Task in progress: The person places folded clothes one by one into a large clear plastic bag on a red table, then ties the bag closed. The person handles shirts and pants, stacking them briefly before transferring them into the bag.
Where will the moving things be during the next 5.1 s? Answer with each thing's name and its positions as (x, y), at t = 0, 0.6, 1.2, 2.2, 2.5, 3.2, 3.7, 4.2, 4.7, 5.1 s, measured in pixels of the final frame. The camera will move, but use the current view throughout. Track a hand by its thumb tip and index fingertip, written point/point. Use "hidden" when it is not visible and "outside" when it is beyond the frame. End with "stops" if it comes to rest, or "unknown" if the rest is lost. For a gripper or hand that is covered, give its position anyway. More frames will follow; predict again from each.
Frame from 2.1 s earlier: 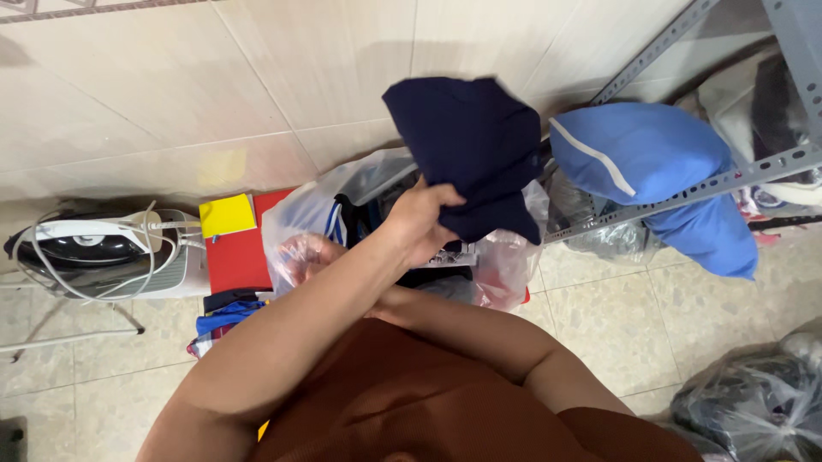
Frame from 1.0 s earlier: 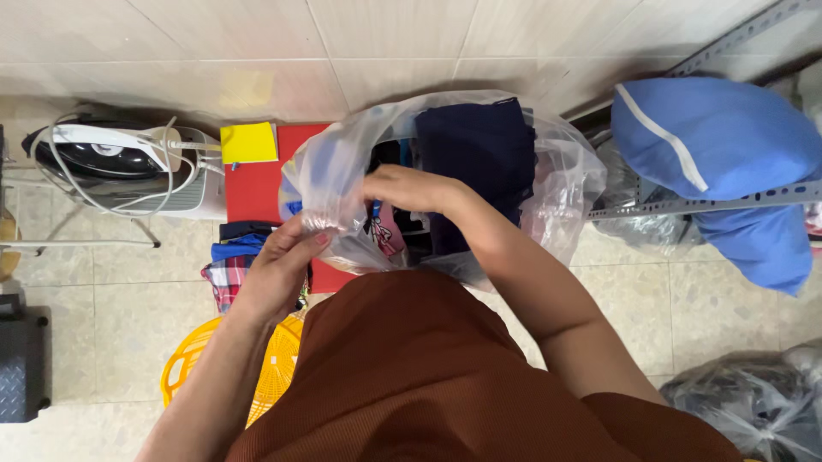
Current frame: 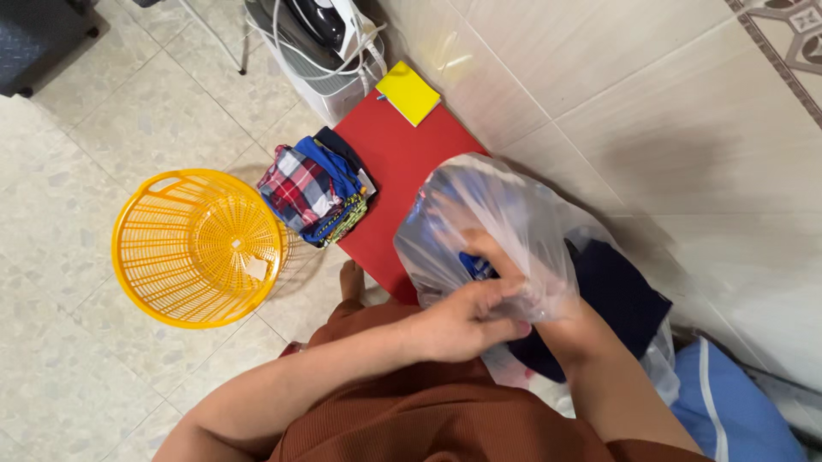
folded navy garment: (614, 302) (621, 303) (571, 263) (550, 231) (550, 231) (550, 231) (550, 231) (550, 231) (522, 230) (496, 227)
large clear plastic bag: (527, 263) (615, 294) (655, 342) (644, 338) (636, 329) (647, 308) (598, 273) (602, 280) (649, 295) (651, 272)
left hand: (526, 331)/(548, 303) (497, 288)/(528, 267) (538, 301)/(566, 278) (534, 297)/(565, 277) (560, 280)/(586, 266) (595, 167)/(610, 157) (557, 186)/(561, 168) (568, 198)/(566, 188) (552, 186)/(562, 177) (540, 186)/(550, 181)
right hand: (442, 188)/(457, 164) (526, 348)/(574, 298) (488, 284)/(497, 253) (686, 398)/(751, 423) (701, 423)/(696, 400) (798, 402)/(792, 396) (808, 403)/(783, 390) (759, 400)/(737, 384) (526, 213)/(556, 185) (513, 182)/(520, 156)

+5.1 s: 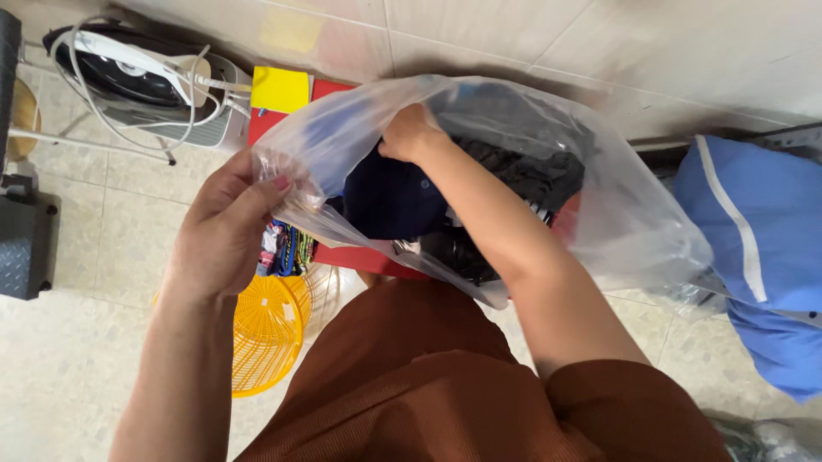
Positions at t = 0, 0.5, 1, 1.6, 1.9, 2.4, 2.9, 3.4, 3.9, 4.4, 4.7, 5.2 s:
folded navy garment: (389, 193) (380, 178) (394, 167) (405, 160) (415, 157) (433, 177) (444, 193) (451, 203) (432, 141) stops
large clear plastic bag: (475, 186) (475, 180) (492, 182) (495, 160) (485, 164) (501, 204) (511, 225) (509, 234) (471, 241) (414, 246) (358, 241) (308, 209)
stack of folded clothes with plaid top: (285, 248) (285, 248) (285, 248) (285, 248) (285, 248) (285, 248) (285, 248) (285, 248) (285, 248) (285, 248) (285, 248) (224, 242)
left hand: (281, 183)/(296, 168) (289, 189)/(306, 165) (314, 212)/(329, 181) (314, 210)/(322, 165) (293, 203)/(309, 166) (255, 191)/(262, 171) (309, 201)/(316, 195) (348, 207)/(358, 202) (339, 210)/(352, 197) (277, 208)/(274, 179) (228, 259)/(232, 271) (287, 249)/(290, 259)
right hand: (380, 138)/(370, 108) (322, 115)/(316, 101) (273, 176)/(275, 167) (277, 172)/(278, 154) (277, 175)/(277, 154) (279, 196)/(270, 169) (338, 213)/(321, 172) (384, 225)/(395, 173) (452, 196)/(449, 167) (365, 246)/(358, 154) (385, 234)/(379, 161) (322, 232)/(386, 148)

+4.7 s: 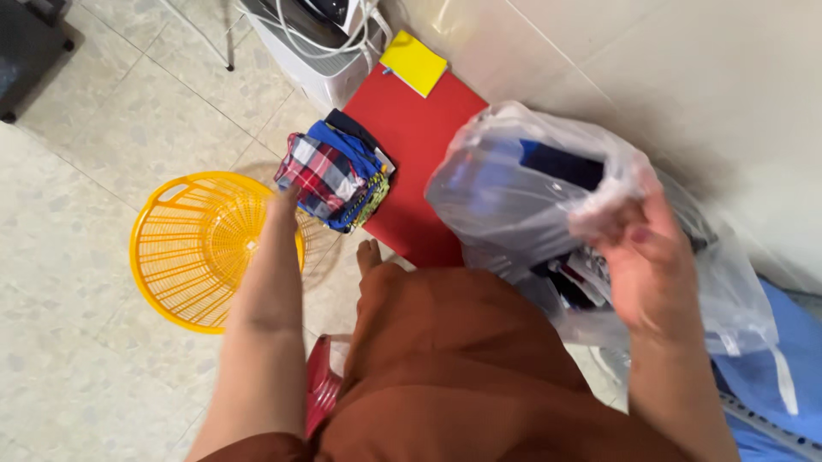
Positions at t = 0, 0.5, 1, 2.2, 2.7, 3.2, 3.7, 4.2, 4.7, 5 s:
large clear plastic bag: (565, 225) (511, 172) (501, 164) (498, 159) (516, 160) (669, 231) (649, 300) (686, 264) (663, 235) (643, 239)
stack of folded clothes with plaid top: (331, 173) (327, 166) (338, 170) (333, 159) (339, 158) (360, 48) outside (550, 182) (519, 174) (519, 174)
left hand: (299, 171)/(284, 184) (340, 192)/(330, 202) (345, 202)/(352, 205) (338, 175)/(350, 168) (342, 173)/(350, 172) (343, 56)/(350, 40) (765, 115)/(755, 125) (537, 153)/(542, 114) (586, 136)/(562, 128) (548, 199)/(529, 183)
right hand: (634, 232)/(630, 168) (634, 203)/(638, 161) (618, 191)/(620, 150) (604, 187)/(603, 147) (617, 189)/(602, 136) (556, 220)/(588, 149) (529, 190)/(541, 169) (523, 201)/(560, 148) (529, 204)/(579, 144) (531, 220)/(574, 158)

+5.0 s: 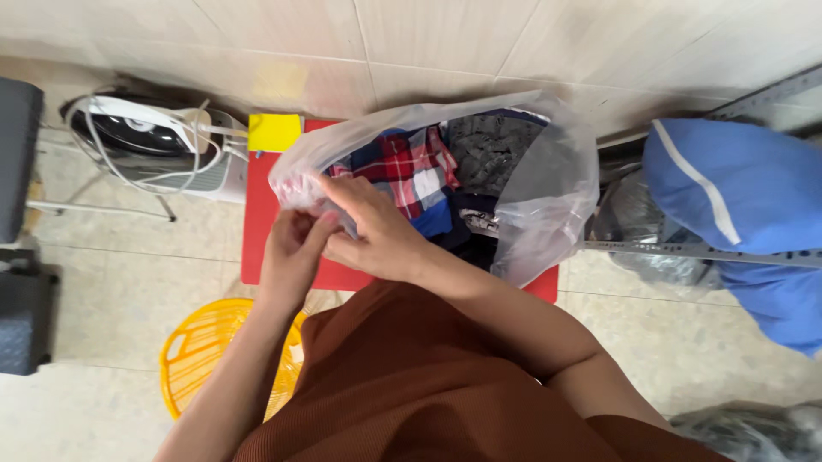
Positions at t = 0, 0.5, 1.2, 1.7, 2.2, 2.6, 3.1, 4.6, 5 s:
large clear plastic bag: (443, 193) (409, 193) (403, 181) (345, 169) (320, 153) (333, 159) (341, 167) (429, 184) (434, 174)
left hand: (331, 215)/(324, 207) (318, 202)/(332, 205) (315, 141)/(320, 126) (308, 161)/(312, 137) (269, 154)/(299, 135) (246, 135)/(273, 145) (255, 145)/(280, 154) (308, 163)/(341, 149) (314, 150)/(343, 134)
right hand: (327, 241)/(313, 175) (540, 214)/(569, 184) (518, 156)/(527, 157) (434, 198)/(446, 193) (377, 193)/(378, 123) (476, 213)/(449, 169) (429, 219)/(403, 162) (566, 233)/(600, 226) (593, 189)/(599, 173)

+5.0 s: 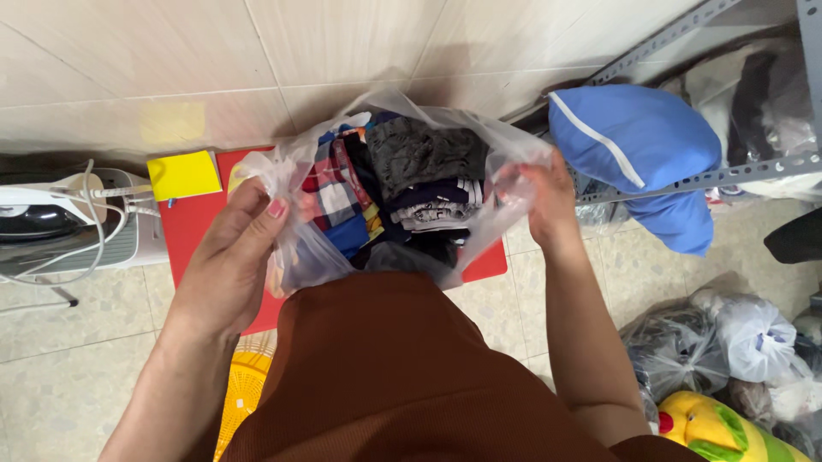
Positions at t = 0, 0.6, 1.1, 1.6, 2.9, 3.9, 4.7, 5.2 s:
large clear plastic bag: (392, 193) (322, 196) (315, 187) (319, 186) (341, 191) (337, 176) (353, 166) (355, 160)
left hand: (280, 204)/(300, 180) (383, 146)/(374, 165) (360, 224)/(329, 131) (325, 148)/(338, 156) (378, 171)/(386, 179) (384, 192)/(379, 179) (380, 152)/(388, 177) (378, 166)/(384, 168)
right hand: (526, 168)/(526, 153) (365, 161)/(376, 150) (363, 163)/(377, 135) (371, 179)/(374, 172) (368, 255)/(373, 245) (344, 154)/(361, 150) (399, 150)/(384, 134) (373, 205)/(373, 191)

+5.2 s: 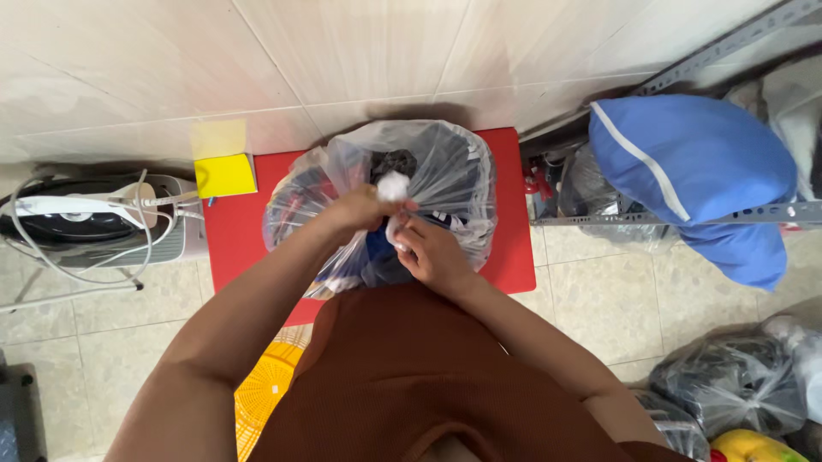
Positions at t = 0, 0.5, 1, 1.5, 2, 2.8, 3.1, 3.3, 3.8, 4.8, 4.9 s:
large clear plastic bag: (383, 205) (367, 214) (371, 214) (361, 220) (356, 223) (336, 229) (326, 213) (335, 208) (332, 226) (331, 223) (323, 219)
left hand: (407, 209)/(413, 208) (392, 219)/(391, 200) (388, 211)/(350, 164) (383, 206)/(383, 193) (378, 231)/(391, 241) (389, 248)/(399, 261) (387, 255)/(396, 261) (386, 265)/(389, 270) (366, 306)/(370, 298) (360, 320)/(351, 294) (369, 315)/(360, 290)
right hand: (398, 255)/(399, 242) (403, 227)/(403, 207) (392, 232)/(403, 201) (387, 224)/(391, 186) (380, 211)/(380, 214) (382, 236)/(367, 245) (386, 227)/(387, 235) (406, 223)/(400, 227) (442, 201)/(431, 207) (459, 185)/(477, 182) (429, 187)/(447, 185)

